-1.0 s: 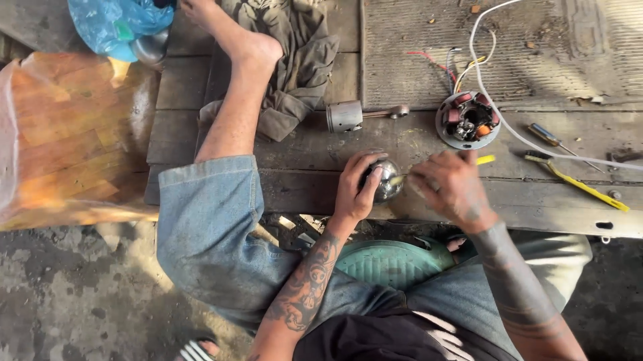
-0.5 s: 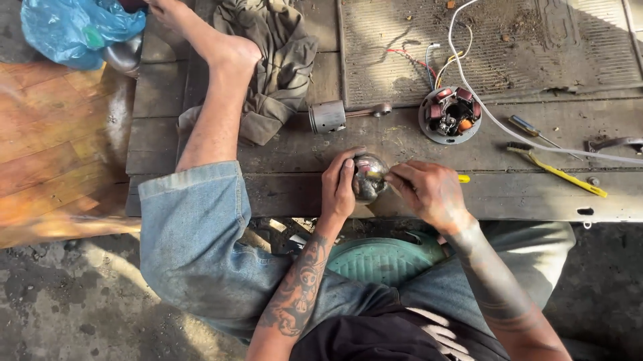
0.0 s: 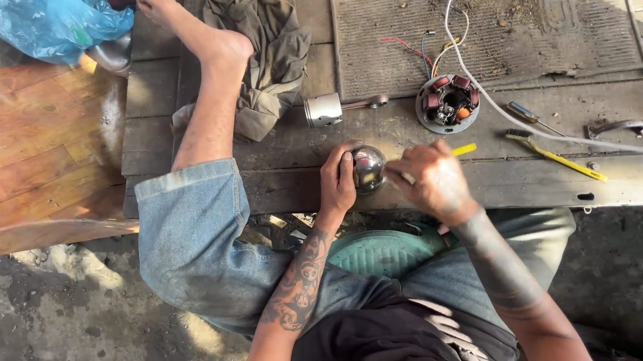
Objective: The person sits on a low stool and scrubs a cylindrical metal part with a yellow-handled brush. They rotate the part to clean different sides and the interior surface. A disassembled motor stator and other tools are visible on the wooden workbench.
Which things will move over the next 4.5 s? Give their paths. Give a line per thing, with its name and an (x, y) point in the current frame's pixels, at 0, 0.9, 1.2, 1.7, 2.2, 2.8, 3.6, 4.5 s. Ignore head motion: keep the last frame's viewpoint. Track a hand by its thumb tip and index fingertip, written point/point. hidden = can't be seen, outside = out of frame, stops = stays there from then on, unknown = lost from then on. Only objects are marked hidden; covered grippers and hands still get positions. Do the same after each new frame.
shiny round metal part: (365, 168) (366, 171) (376, 173) (376, 176) (367, 181) (370, 184) (369, 183) (370, 179)
yellow-handled wire brush: (425, 163) (451, 173) (413, 223) (414, 232) (408, 237) (398, 231) (401, 226) (395, 220)
left hand: (345, 151)/(361, 138) (345, 155)/(361, 141) (360, 159)/(371, 145) (390, 177)/(382, 140) (374, 162)/(377, 148) (364, 166)/(370, 162) (361, 167)/(368, 162) (365, 166)/(367, 158)
right hand: (385, 174)/(389, 169) (425, 164)/(424, 163) (408, 218)/(411, 189) (401, 220)/(406, 190) (406, 215)/(407, 189) (391, 206)/(396, 182) (394, 203)/(395, 175) (391, 205)/(391, 179)

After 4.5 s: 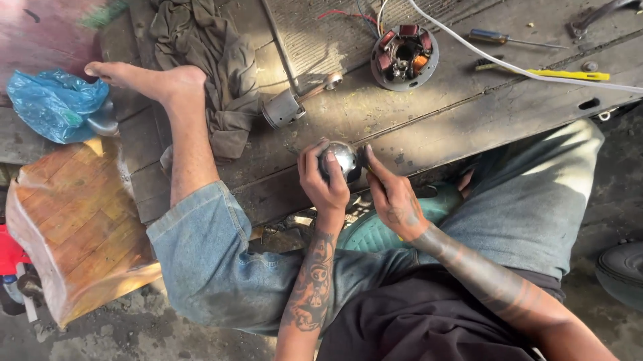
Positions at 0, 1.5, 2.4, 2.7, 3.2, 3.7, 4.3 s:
right hand: (374, 180)/(367, 154) (372, 175)/(363, 149) (372, 176)/(361, 149) (369, 171)/(360, 143) (373, 176)/(362, 148) (370, 188)/(362, 159) (371, 187)/(365, 159)

